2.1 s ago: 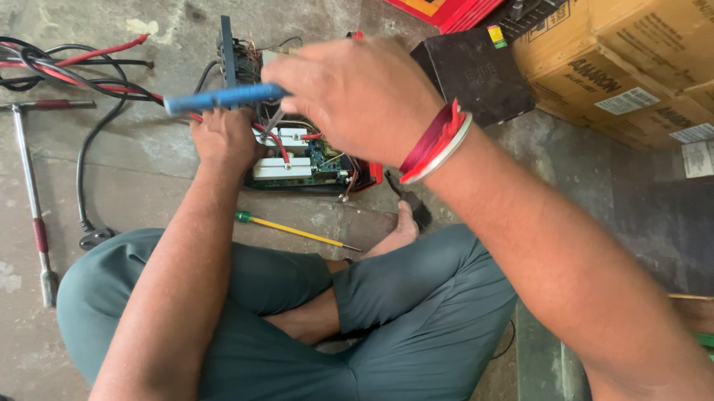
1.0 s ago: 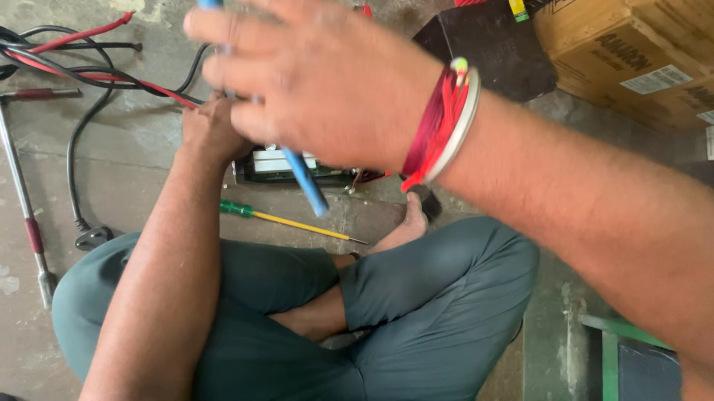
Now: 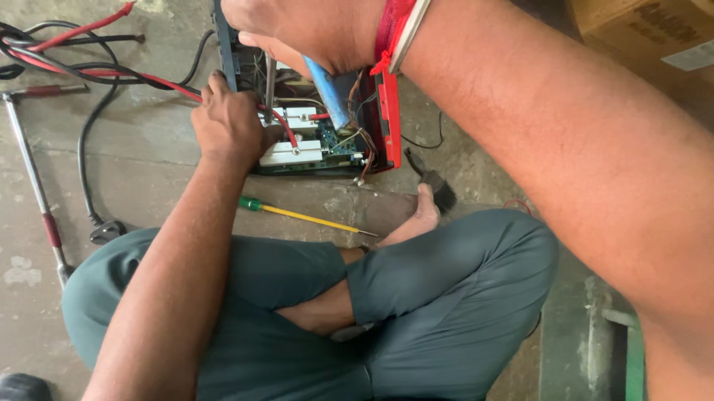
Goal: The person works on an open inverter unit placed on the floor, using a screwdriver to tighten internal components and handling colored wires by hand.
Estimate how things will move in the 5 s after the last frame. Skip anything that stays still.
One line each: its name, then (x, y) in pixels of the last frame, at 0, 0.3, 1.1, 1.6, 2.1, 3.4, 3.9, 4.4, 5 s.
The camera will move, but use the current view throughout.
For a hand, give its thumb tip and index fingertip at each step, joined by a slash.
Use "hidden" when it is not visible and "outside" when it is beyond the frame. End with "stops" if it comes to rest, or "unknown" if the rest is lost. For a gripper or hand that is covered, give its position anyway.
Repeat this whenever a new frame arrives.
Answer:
blue T-handle socket wrench: (271, 67) (270, 63) (268, 67) (262, 58) (316, 107) (324, 108) (326, 116) (317, 103) (313, 106)
left hand: (279, 134)/(256, 110) (278, 130)/(258, 109) (275, 132)/(252, 114) (272, 130)/(250, 106) (292, 144)/(296, 127) (302, 161)/(281, 149) (308, 157)/(276, 139) stops
right hand: (244, 44)/(265, 15) (250, 51)/(281, 17) (239, 37)/(256, 22) (264, 30)/(267, 31) (332, 100)/(339, 105) (334, 122)/(341, 100) (322, 95)/(354, 71) (303, 56)/(336, 49) (305, 44)/(330, 33)

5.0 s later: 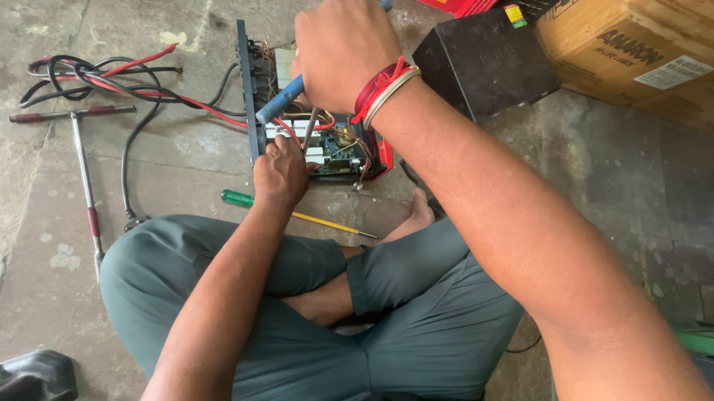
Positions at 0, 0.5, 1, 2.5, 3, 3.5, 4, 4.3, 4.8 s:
blue T-handle socket wrench: (314, 114) (313, 112) (412, 61) hidden (445, 156) stops
colored wire bundle with white connectors: (366, 160) (366, 160) (366, 160) (366, 160) (366, 160) (365, 147) (361, 124) (360, 125) (350, 102)
left hand: (315, 168)/(287, 153) (316, 169)/(287, 154) (308, 167)/(297, 153) (401, 233)/(374, 238) (410, 234)/(382, 232) (365, 179)/(357, 170) (341, 145)/(340, 144) (340, 149)/(336, 148) (326, 112)/(331, 121)
right hand: (304, 64)/(322, 56) (312, 61)/(319, 49) (425, 30)/(454, 27) (398, 143)/(390, 124) (393, 193)/(384, 183) (399, 161)/(388, 152) (408, 168)/(395, 160) (392, 175)/(380, 165) (383, 134)/(374, 118)

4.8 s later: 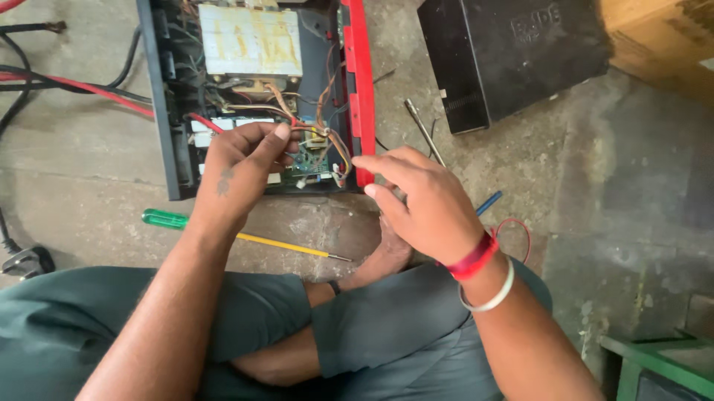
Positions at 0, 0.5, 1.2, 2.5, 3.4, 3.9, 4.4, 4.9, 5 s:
colored wire bundle with white connectors: (324, 134) (322, 152) (323, 175) (333, 180) (335, 176) stops
left hand: (287, 129)/(296, 139) (287, 152)/(292, 151) (326, 207)/(329, 195) (338, 179)/(335, 179) (325, 179)/(326, 170) (318, 175)/(325, 168) (316, 174)/(321, 168) (321, 179)/(317, 171) (323, 179)/(321, 170)
right hand: (373, 188)/(360, 160) (350, 189)/(347, 179) (349, 169)/(349, 158) (356, 196)/(345, 182) (344, 180)/(352, 181) (344, 177)/(351, 181) (339, 177)/(342, 175) stops

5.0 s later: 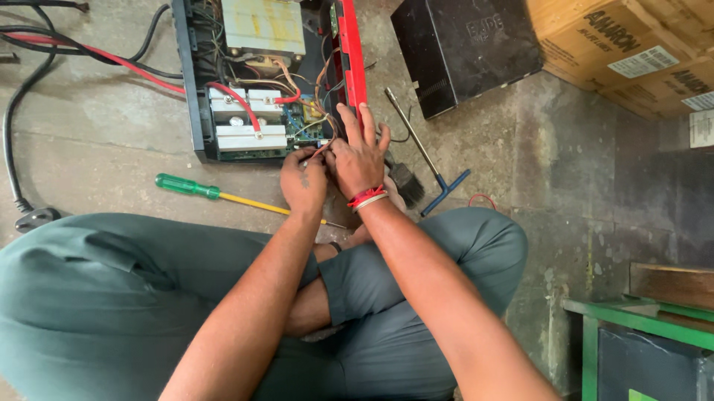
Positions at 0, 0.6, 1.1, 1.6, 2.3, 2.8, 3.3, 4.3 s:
colored wire bundle with white connectors: (322, 147) (321, 149) (323, 143) (314, 141) (319, 142) (317, 148) (332, 153) (315, 160)
left hand: (315, 156)/(312, 150) (311, 159)/(310, 148) (307, 156)/(312, 148) (310, 156)/(315, 148) (309, 155)/(316, 151) (314, 163)/(316, 165) (338, 158)/(338, 157) (310, 168)/(317, 163)
right hand: (329, 151)/(337, 150) (331, 151)/(335, 150) (327, 151)/(333, 142) (328, 151)/(326, 142) (329, 150)/(331, 144) (338, 166)/(329, 143) (345, 161)/(344, 152) (330, 170)/(331, 165)

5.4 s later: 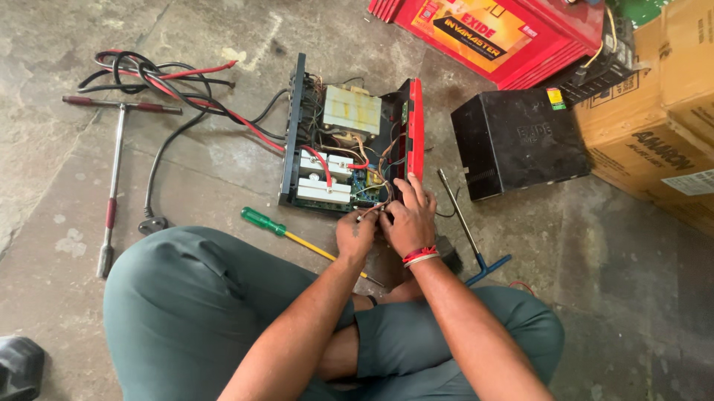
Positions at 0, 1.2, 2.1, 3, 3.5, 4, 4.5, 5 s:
right hand: (383, 215)/(389, 213) (383, 211)/(384, 203) (385, 211)/(385, 204) (385, 210)/(382, 203) (384, 210)/(381, 202) (384, 211)/(381, 202) (377, 214)/(380, 200) (390, 213)/(391, 200)

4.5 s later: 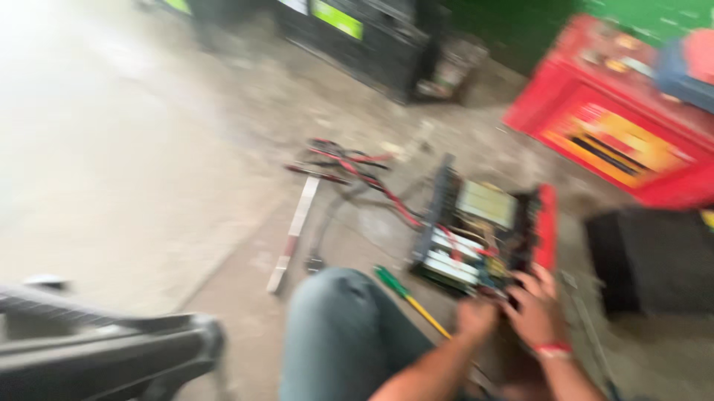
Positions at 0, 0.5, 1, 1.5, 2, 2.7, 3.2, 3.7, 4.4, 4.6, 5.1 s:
colored wire bundle with white connectors: (493, 291) (503, 292) (505, 296) (502, 289) (498, 292) (497, 290) (498, 290) (509, 291) (506, 297) (506, 292) (507, 289)
left hand: (496, 298)/(499, 300) (509, 302)/(513, 310) (506, 300)/(513, 307) (501, 291)/(505, 297) (480, 291)/(487, 294) (476, 289)/(483, 292) (475, 289)/(483, 289) (485, 297)/(491, 289) (493, 298)/(496, 297) (494, 290)/(497, 297) (494, 288)/(500, 297)
right hand: (504, 303)/(510, 290) (516, 306)/(520, 293) (520, 309)/(524, 300) (518, 309)/(521, 296) (514, 304)/(515, 295) (506, 297)/(515, 291) (509, 299)/(516, 295) (528, 301)/(529, 290) (515, 299)/(516, 294) stops

